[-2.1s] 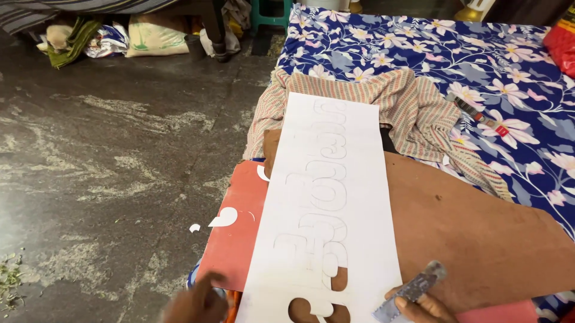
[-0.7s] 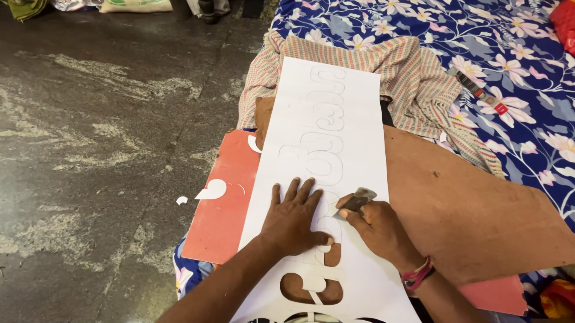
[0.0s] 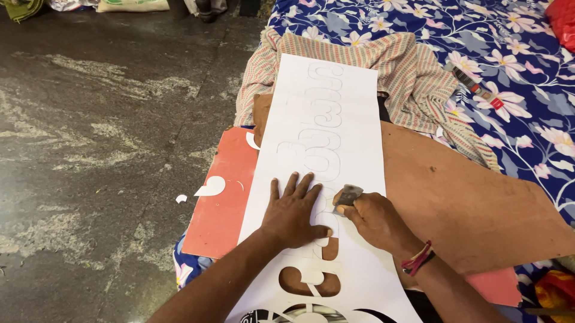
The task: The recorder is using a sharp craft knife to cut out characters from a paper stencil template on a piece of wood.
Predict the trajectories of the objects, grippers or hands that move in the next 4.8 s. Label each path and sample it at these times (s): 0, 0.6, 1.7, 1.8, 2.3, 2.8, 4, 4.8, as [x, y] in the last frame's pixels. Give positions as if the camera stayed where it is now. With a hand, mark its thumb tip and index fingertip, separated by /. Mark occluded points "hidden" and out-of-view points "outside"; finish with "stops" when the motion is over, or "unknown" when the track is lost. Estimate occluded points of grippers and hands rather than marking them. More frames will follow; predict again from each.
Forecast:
metal craft knife: [347, 198] [349, 196] [356, 198] [356, 198] [359, 203] [360, 204] [363, 208] [365, 209]
left hand: [330, 236]/[318, 185] [328, 235]/[316, 184] [327, 236]/[315, 185] [327, 236]/[315, 184] [328, 236]/[315, 185] [327, 236]/[315, 185] [321, 249]/[317, 187] [321, 249]/[317, 187]
right hand: [341, 207]/[341, 204] [344, 209]/[347, 209] [346, 215]/[350, 213] [346, 215]/[351, 213] [348, 218]/[351, 218] [349, 219]/[350, 223] [351, 223]/[352, 228] [351, 224]/[353, 226]

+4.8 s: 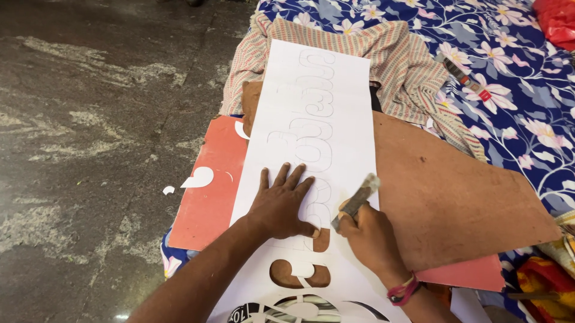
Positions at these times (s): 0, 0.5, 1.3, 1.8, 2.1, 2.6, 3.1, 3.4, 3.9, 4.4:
metal craft knife: [358, 200] [348, 208] [368, 202] [365, 197] [363, 197] [363, 196] [363, 197] [358, 200] [341, 210] [336, 208]
left hand: [313, 239]/[309, 177] [314, 238]/[312, 177] [316, 226]/[313, 179] [308, 236]/[305, 186] stops
right hand: [344, 214]/[345, 217] [336, 216]/[332, 212] [351, 211]/[347, 208] [349, 209]/[347, 207] [346, 210]/[345, 212] [347, 208]/[344, 211] [348, 208]/[344, 212] [344, 213]/[337, 210] [332, 220]/[326, 214] [335, 220]/[325, 214]

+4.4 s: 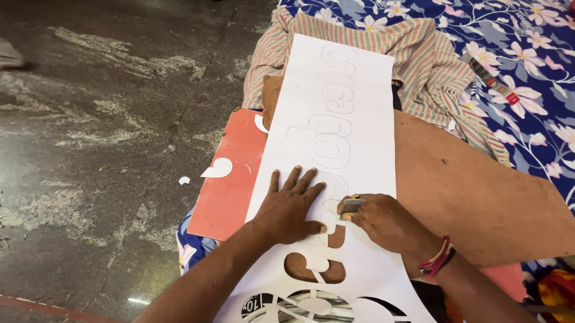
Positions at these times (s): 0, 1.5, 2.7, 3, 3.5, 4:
metal craft knife: [351, 205] [357, 197] [342, 198] [342, 197] [344, 194] [349, 193]
right hand: [350, 218]/[340, 211] [344, 206]/[341, 202] [336, 208]/[330, 202] [338, 208]/[333, 203] [339, 206]/[354, 211] [344, 207]/[362, 218]

